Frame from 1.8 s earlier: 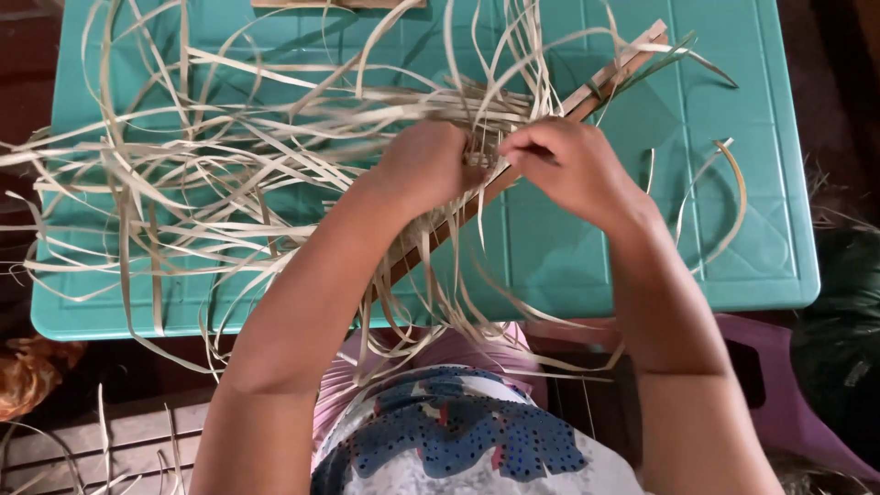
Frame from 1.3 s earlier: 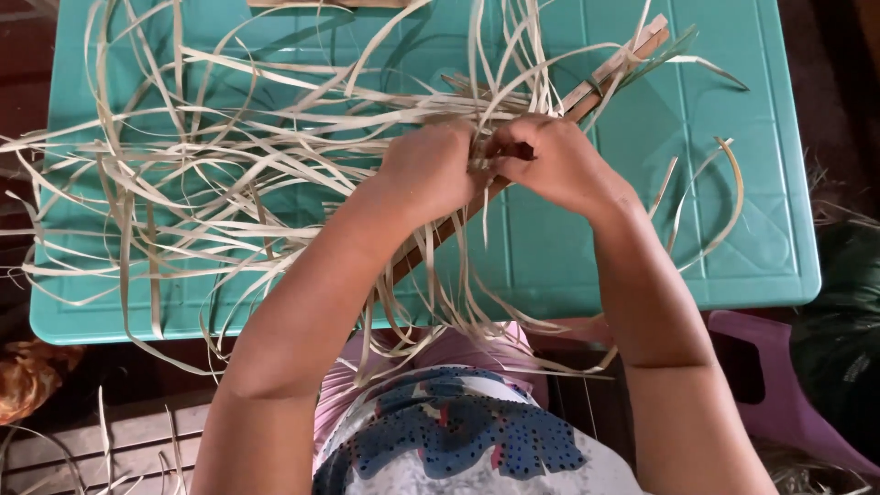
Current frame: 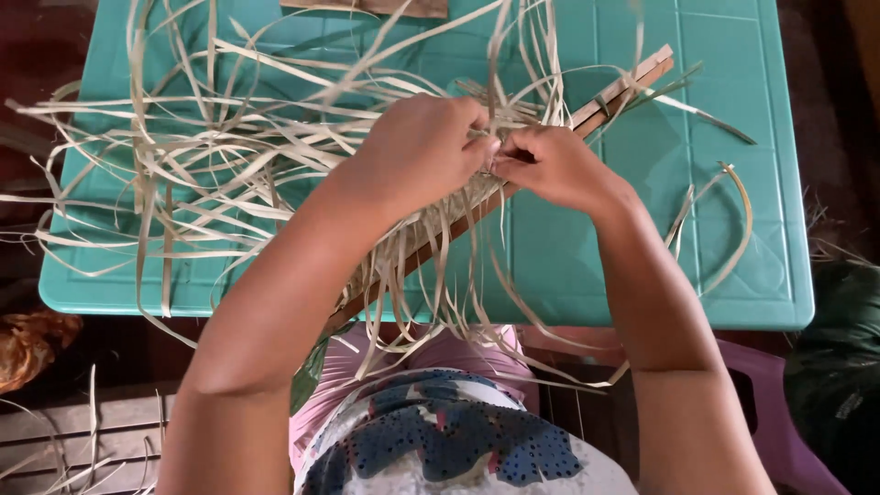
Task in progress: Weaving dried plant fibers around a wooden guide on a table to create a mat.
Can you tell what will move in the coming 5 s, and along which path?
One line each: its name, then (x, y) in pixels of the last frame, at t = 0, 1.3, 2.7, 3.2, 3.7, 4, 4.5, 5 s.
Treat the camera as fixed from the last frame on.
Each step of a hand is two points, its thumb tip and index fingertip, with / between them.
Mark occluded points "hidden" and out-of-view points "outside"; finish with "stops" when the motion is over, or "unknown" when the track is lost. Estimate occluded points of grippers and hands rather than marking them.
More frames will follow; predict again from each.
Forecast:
left hand: (492, 147)/(488, 132) (342, 175)/(402, 246) (470, 170)/(468, 180) (464, 164)/(465, 184) (459, 170)/(435, 183) (466, 162)/(448, 187) (467, 161)/(455, 181) (477, 164)/(464, 178)
right hand: (495, 171)/(504, 171) (508, 168)/(504, 169) (504, 180)/(505, 164) (479, 155)/(483, 163) (498, 134)/(515, 147) (484, 193)/(489, 192) (534, 231)/(507, 230) (611, 252)/(588, 268)

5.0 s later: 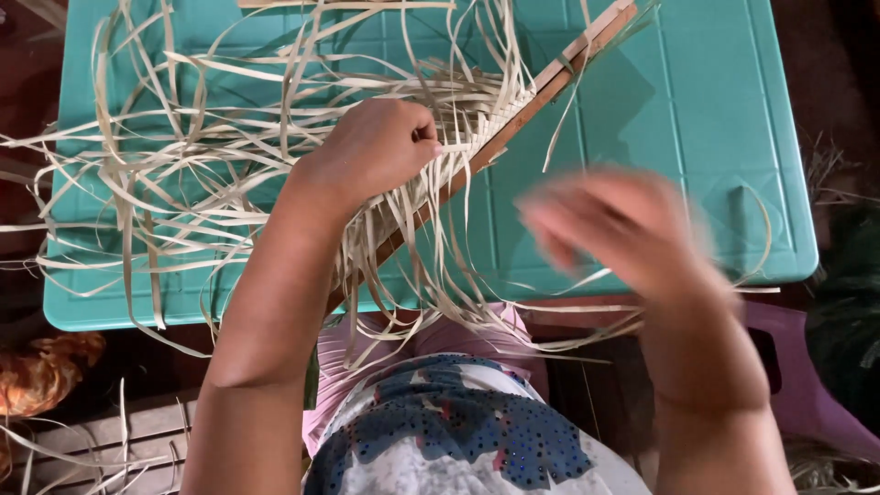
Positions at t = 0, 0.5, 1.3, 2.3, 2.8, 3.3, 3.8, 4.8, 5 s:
woven mat of dried fiber strips: (408, 183) (409, 182) (419, 175) (411, 182) (414, 184) (415, 184) (417, 179) stops
left hand: (435, 144)/(424, 160) (427, 145)/(424, 167) (437, 156)/(411, 163) (443, 143)/(413, 154) (446, 159)/(426, 169) (444, 156)/(421, 161) (457, 143)/(421, 150) (449, 146)/(425, 146) (463, 156)/(424, 158)
right hand: (559, 216)/(541, 235) (448, 186)/(448, 185) (454, 135)/(465, 152) (454, 196)/(451, 192) (481, 107)/(469, 111) (470, 128)/(476, 147) (459, 187)/(467, 188) (554, 40)/(537, 43) (510, 97)/(506, 109)

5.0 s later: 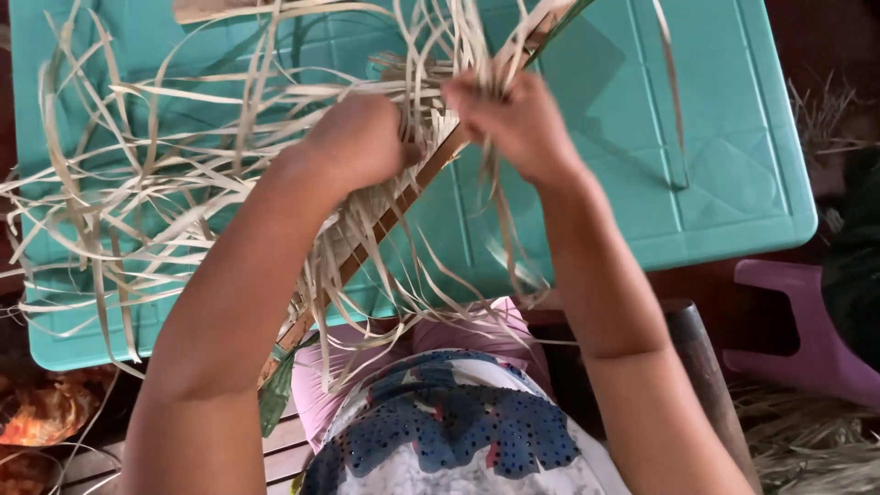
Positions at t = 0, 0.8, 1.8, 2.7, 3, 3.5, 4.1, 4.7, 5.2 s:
woven mat of dried fiber strips: (378, 186) (378, 186) (353, 178) (381, 170) (382, 172) (377, 169) (367, 167) (365, 185) (365, 186)
left hand: (421, 155)/(379, 162) (427, 152)/(398, 158) (419, 145)/(406, 160) (425, 145)/(403, 151) (429, 144)/(412, 153) (419, 144)/(388, 138) (420, 133)/(396, 153) (392, 119)/(380, 124) (382, 143)/(383, 133)
right hand: (454, 90)/(450, 103) (435, 169)/(442, 174) (462, 307)/(465, 269) (470, 163)/(484, 157) (600, 165)/(604, 140) outside (424, 95)/(419, 74) (443, 133)/(437, 120) (436, 136)/(431, 125)

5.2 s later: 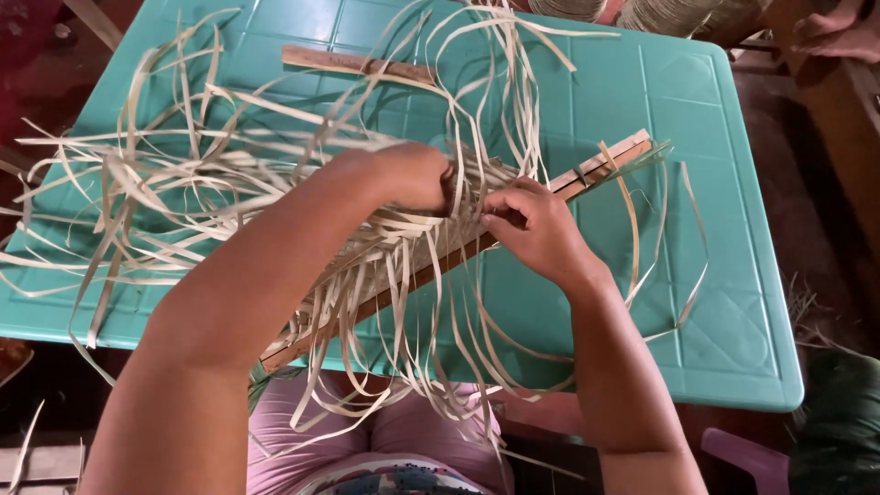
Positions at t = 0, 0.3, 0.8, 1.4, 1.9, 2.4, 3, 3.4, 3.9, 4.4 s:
woven mat of dried fiber strips: (406, 245) (400, 242) (387, 253) (394, 256) (397, 246) (404, 246) (419, 249) (400, 236) (397, 249) (395, 272)
long wooden weaving guide: (447, 261) (447, 261) (447, 261) (447, 261) (447, 261) (447, 261) (447, 261) (420, 274) (423, 279) (424, 292)
left hand: (436, 211)/(435, 205) (437, 182)/(447, 187) (441, 170)/(477, 156) (422, 218)/(409, 227) (469, 228)/(439, 231) (492, 211)/(455, 221) (488, 222)/(446, 236) (313, 224)/(284, 244) (346, 183)/(321, 156) (455, 233)/(441, 212)
right hand: (486, 220)/(484, 210) (478, 222)/(478, 216) (475, 225)/(487, 225) (475, 225)/(484, 216) (475, 220)/(490, 230) (486, 156)/(493, 189) (378, 37)/(397, 85) (538, 213)/(542, 175) (525, 241)/(531, 195) (531, 242)/(533, 213)

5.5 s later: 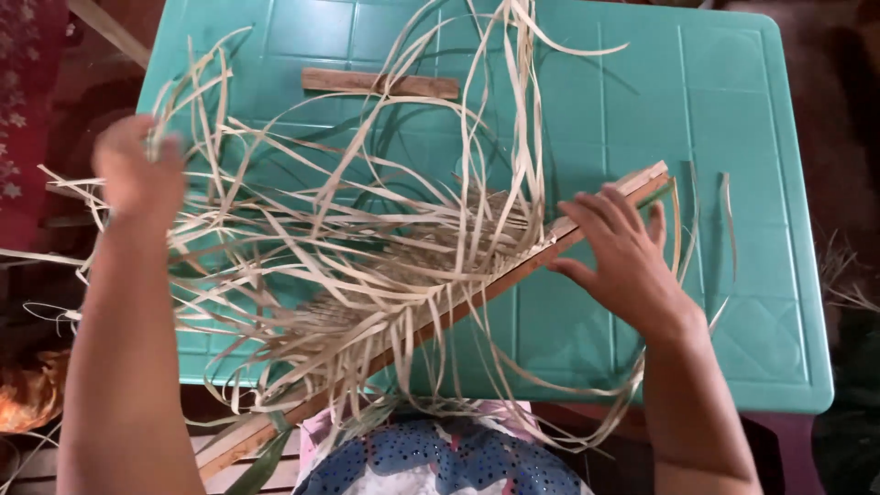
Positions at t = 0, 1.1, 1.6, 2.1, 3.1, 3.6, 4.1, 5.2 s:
woven mat of dried fiber strips: (406, 282) (406, 282) (406, 282) (413, 281) (431, 275) (432, 267) stops
long wooden weaving guide: (443, 316) (464, 311) stops
left hand: (173, 142)/(166, 126) (126, 182)/(95, 229) (130, 181)/(112, 193) (421, 234)/(415, 232) (462, 260)/(447, 267) (463, 257)/(455, 261) (460, 257)/(458, 260) (453, 251)/(435, 268)
right hand: (553, 264)/(564, 209) (570, 309)/(587, 272) (572, 315)/(585, 274) (498, 281)/(498, 271) (490, 280)/(497, 265) (515, 267)/(496, 254) (471, 249)/(476, 238) (463, 286)/(463, 285)

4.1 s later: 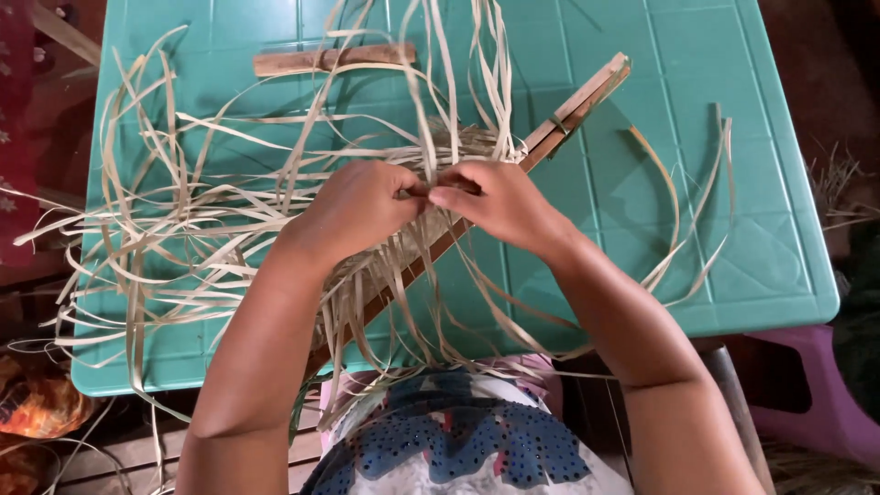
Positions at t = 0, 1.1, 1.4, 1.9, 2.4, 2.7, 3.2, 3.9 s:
left hand: (424, 203)/(425, 209) (417, 198)/(402, 220) (418, 197)/(412, 214) (427, 198)/(419, 221) (423, 200)/(413, 218) (431, 199)/(419, 213) (439, 197)/(428, 212) (443, 193)/(418, 208)
right hand: (436, 194)/(442, 184) (432, 233)/(432, 231) (526, 220)/(539, 227) (445, 232)/(445, 225) (461, 153)/(465, 156) (451, 173)/(470, 177) (447, 242)/(483, 243) (445, 243)/(451, 249)

